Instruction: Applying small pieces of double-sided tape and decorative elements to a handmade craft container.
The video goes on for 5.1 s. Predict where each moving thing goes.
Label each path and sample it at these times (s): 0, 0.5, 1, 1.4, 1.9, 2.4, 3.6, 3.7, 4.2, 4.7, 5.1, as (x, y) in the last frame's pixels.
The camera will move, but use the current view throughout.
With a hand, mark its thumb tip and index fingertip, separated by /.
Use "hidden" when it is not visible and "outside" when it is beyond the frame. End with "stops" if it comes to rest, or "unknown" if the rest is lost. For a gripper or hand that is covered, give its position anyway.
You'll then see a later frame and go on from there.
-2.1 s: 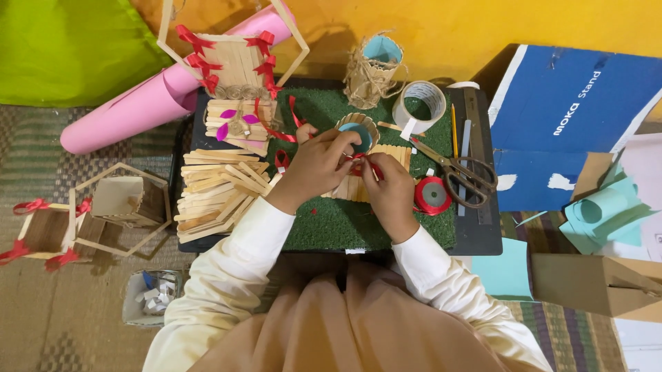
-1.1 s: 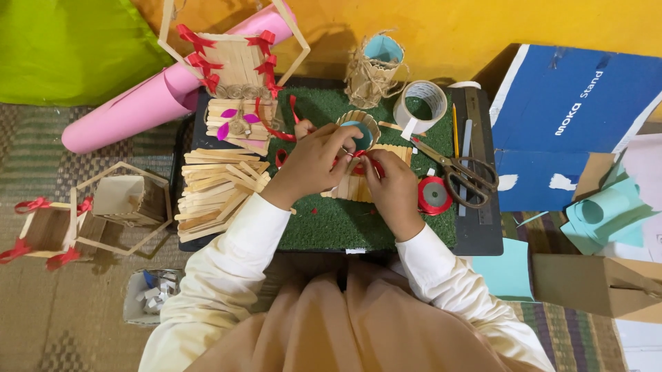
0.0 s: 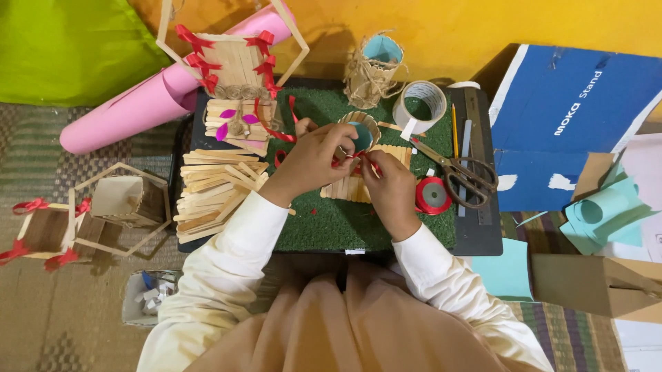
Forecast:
thin pale stick: hidden hidden hidden hidden hidden hidden (304, 202) (304, 202) (329, 190) (365, 173) (363, 176)
right hand: (366, 161)/(364, 160) (373, 162)/(365, 155) (365, 160)/(362, 157) (361, 162)/(364, 151) (369, 160)/(371, 159) (370, 157)/(374, 157) (370, 160)/(385, 147) (367, 184)/(370, 182) (318, 199)/(312, 195) (368, 173)/(365, 172) (376, 173)/(371, 177)

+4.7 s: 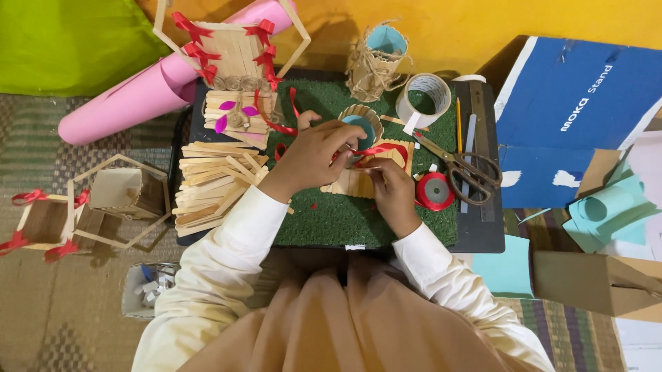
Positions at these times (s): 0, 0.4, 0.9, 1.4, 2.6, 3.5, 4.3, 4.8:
left hand: (345, 150)/(364, 132) (347, 150)/(366, 132) (347, 151)/(366, 134) (349, 150)/(366, 134) (350, 161)/(369, 133) (360, 152)/(369, 134) stops
right hand: (368, 168)/(366, 167) (377, 169)/(371, 173) (370, 162)/(364, 165) (366, 164)/(358, 166) (358, 162)/(362, 162) (359, 162)/(362, 161) (354, 176)/(373, 161) (356, 172)/(371, 161)

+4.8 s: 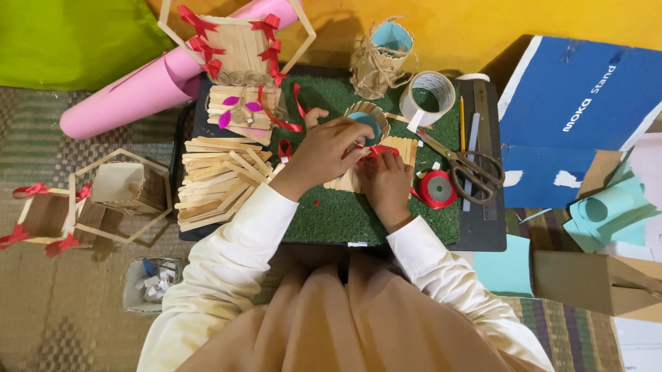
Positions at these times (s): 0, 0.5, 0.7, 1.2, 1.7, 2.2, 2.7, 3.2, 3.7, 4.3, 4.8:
left hand: (362, 150)/(373, 131) (363, 150)/(374, 132) (364, 151)/(375, 133) (362, 145)/(373, 128) (364, 140)/(374, 122) (365, 140)/(370, 123) (365, 143)/(370, 129) (358, 158)/(337, 111) (352, 159)/(329, 108) (352, 156)/(332, 108) (352, 158)/(334, 111)
right hand: (359, 170)/(373, 159) (356, 170)/(372, 154) (356, 170)/(372, 155) (379, 168)/(382, 159) (376, 147)/(381, 142) (351, 169)/(384, 130) (348, 163)/(388, 115) (353, 164)/(389, 117) (345, 163)/(383, 122) (358, 163)/(385, 151) (366, 158)/(366, 153)

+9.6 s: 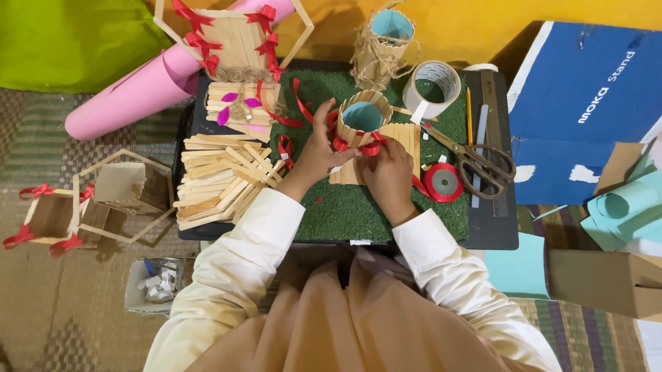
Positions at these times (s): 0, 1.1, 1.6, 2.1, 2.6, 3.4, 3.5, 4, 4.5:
red satin ribbon: (370, 148) (373, 145) (376, 140) (379, 137) (377, 138) (376, 158) (370, 151) (365, 147) (370, 149)
left hand: (359, 154)/(331, 100) (361, 158)/(326, 93) (367, 139)/(369, 111) (378, 142)/(381, 106) (369, 138)/(382, 103) (361, 144)/(381, 113) (362, 146)/(384, 115) (357, 148)/(374, 113) (355, 149)/(372, 115)
right hand: (357, 157)/(371, 145) (381, 138)/(389, 130) (382, 141)/(385, 138) (385, 137)/(384, 130) (387, 135)/(380, 122) (387, 150)/(379, 140) (388, 147)/(379, 130) (374, 143)/(365, 134) (379, 154)/(387, 154)

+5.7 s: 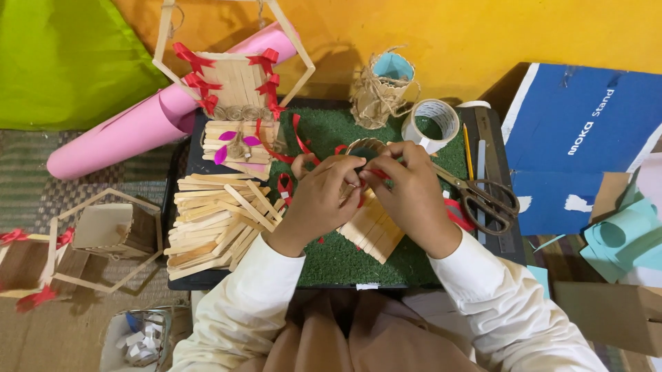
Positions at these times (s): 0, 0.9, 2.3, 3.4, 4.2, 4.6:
red satin ribbon: (372, 174) (376, 174) (374, 175) (375, 183) (369, 186) (358, 194)
left hand: (357, 186)/(365, 158) (354, 190)/(365, 158) (361, 184)/(366, 161) (361, 185)/(367, 164) (358, 191)/(368, 165) (337, 196)/(350, 139)
right hand: (367, 173)/(370, 169) (378, 186)/(373, 183) (374, 183)/(376, 184) (382, 185)/(391, 173) (386, 185)/(392, 181) (355, 207)/(390, 181)

